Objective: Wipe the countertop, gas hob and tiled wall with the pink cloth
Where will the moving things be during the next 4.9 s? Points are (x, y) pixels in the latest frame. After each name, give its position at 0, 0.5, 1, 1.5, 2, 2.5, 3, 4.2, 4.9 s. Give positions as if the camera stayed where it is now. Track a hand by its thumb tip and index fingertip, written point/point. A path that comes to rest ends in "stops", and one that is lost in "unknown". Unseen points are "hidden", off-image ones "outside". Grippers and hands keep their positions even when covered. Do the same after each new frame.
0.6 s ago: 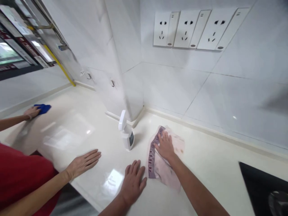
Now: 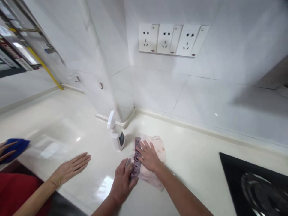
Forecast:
pink cloth with purple band: (149, 159) (208, 195) (170, 176) (147, 143) (189, 202) (208, 211) (208, 180) (200, 164) (206, 211)
left hand: (134, 175)/(132, 164) (134, 173)/(134, 164) (134, 174)/(134, 165) (134, 174)/(133, 165) (135, 172)/(133, 163) (135, 171)/(133, 162) (134, 171)/(132, 161) (134, 172)/(132, 163) (136, 169)/(132, 161)
right hand: (139, 156)/(138, 146) (209, 185)/(215, 177) (162, 158)/(170, 149) (136, 140)/(140, 131) (183, 197)/(182, 182) (225, 198)/(222, 186) (214, 163)/(225, 160) (206, 146)/(207, 140) (203, 189)/(198, 178)

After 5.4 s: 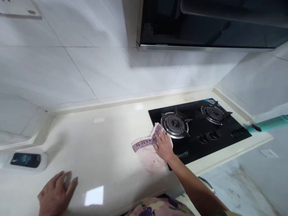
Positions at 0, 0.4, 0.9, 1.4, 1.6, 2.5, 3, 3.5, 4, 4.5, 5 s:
pink cloth with purple band: (152, 148) (180, 161) (147, 164) (140, 132) (140, 143) (142, 152) (138, 147) (141, 134) (132, 158) (141, 127) (105, 145)
right hand: (155, 144)/(156, 135) (184, 151)/(187, 143) (147, 152)/(145, 147) (141, 152)/(133, 147) (140, 171)/(133, 165) (153, 173)/(146, 173) (148, 149)/(144, 148) (144, 138)/(143, 133) (131, 170)/(126, 158) (141, 131)/(140, 124) (99, 159)/(100, 145)

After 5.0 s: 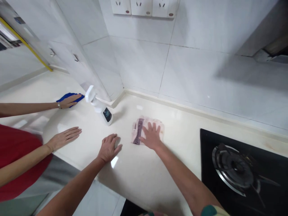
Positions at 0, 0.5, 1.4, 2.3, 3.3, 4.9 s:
pink cloth with purple band: (147, 131) (165, 172) (188, 205) (134, 149) (126, 125) (104, 164)
left hand: (121, 145)/(119, 139) (120, 143)/(119, 138) (120, 143)/(120, 138) (140, 165)/(143, 151) (132, 131)/(131, 120) (115, 173)/(114, 156)
right hand: (140, 139)/(143, 129) (160, 175)/(164, 170) (183, 211)/(185, 205) (168, 151)/(171, 146) (178, 155)/(186, 151) unknown

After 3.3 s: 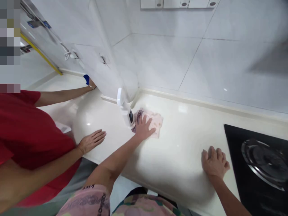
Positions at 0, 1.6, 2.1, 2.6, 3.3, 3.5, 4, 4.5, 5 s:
pink cloth with purple band: (148, 124) (133, 163) (164, 179) (123, 163) (204, 192) (168, 178) (169, 150) (211, 141) outside
left hand: (154, 130)/(151, 119) (145, 172)/(141, 155) (175, 197)/(170, 173) (135, 163)/(127, 153) outside/(220, 203) (174, 201)/(178, 182) (179, 155)/(174, 142) (227, 151)/(219, 139) outside

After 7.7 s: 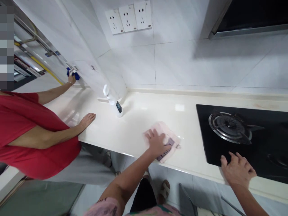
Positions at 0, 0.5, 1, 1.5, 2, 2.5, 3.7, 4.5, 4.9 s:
pink cloth with purple band: (162, 141) (155, 154) (121, 135) (171, 122) (187, 145) (179, 157) (149, 151) (253, 169) (198, 157)
left hand: (172, 148)/(163, 136) (157, 158)/(155, 144) (126, 130)/(122, 125) (182, 124)/(177, 115) (201, 154)/(202, 142) (166, 159)/(167, 144) (122, 139)/(123, 134) (125, 137)/(123, 133) (125, 138)/(124, 130)

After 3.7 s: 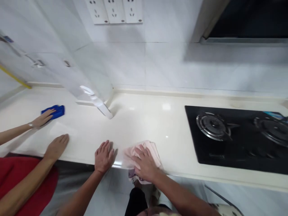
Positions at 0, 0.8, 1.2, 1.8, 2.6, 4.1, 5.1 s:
pink cloth with purple band: (143, 160) (234, 162) (191, 158) (266, 173) (185, 167) hidden (142, 167)
left hand: (111, 149)/(111, 143) (114, 147)/(112, 141) (114, 147)/(112, 138) (116, 146)/(113, 139) (116, 146)/(113, 139) (117, 147)/(114, 140) (117, 150)/(115, 143)
right hand: (135, 168)/(131, 157) (228, 150)/(235, 148) (182, 156)/(181, 149) (263, 170)/(273, 167) (181, 175)/(181, 166) unknown

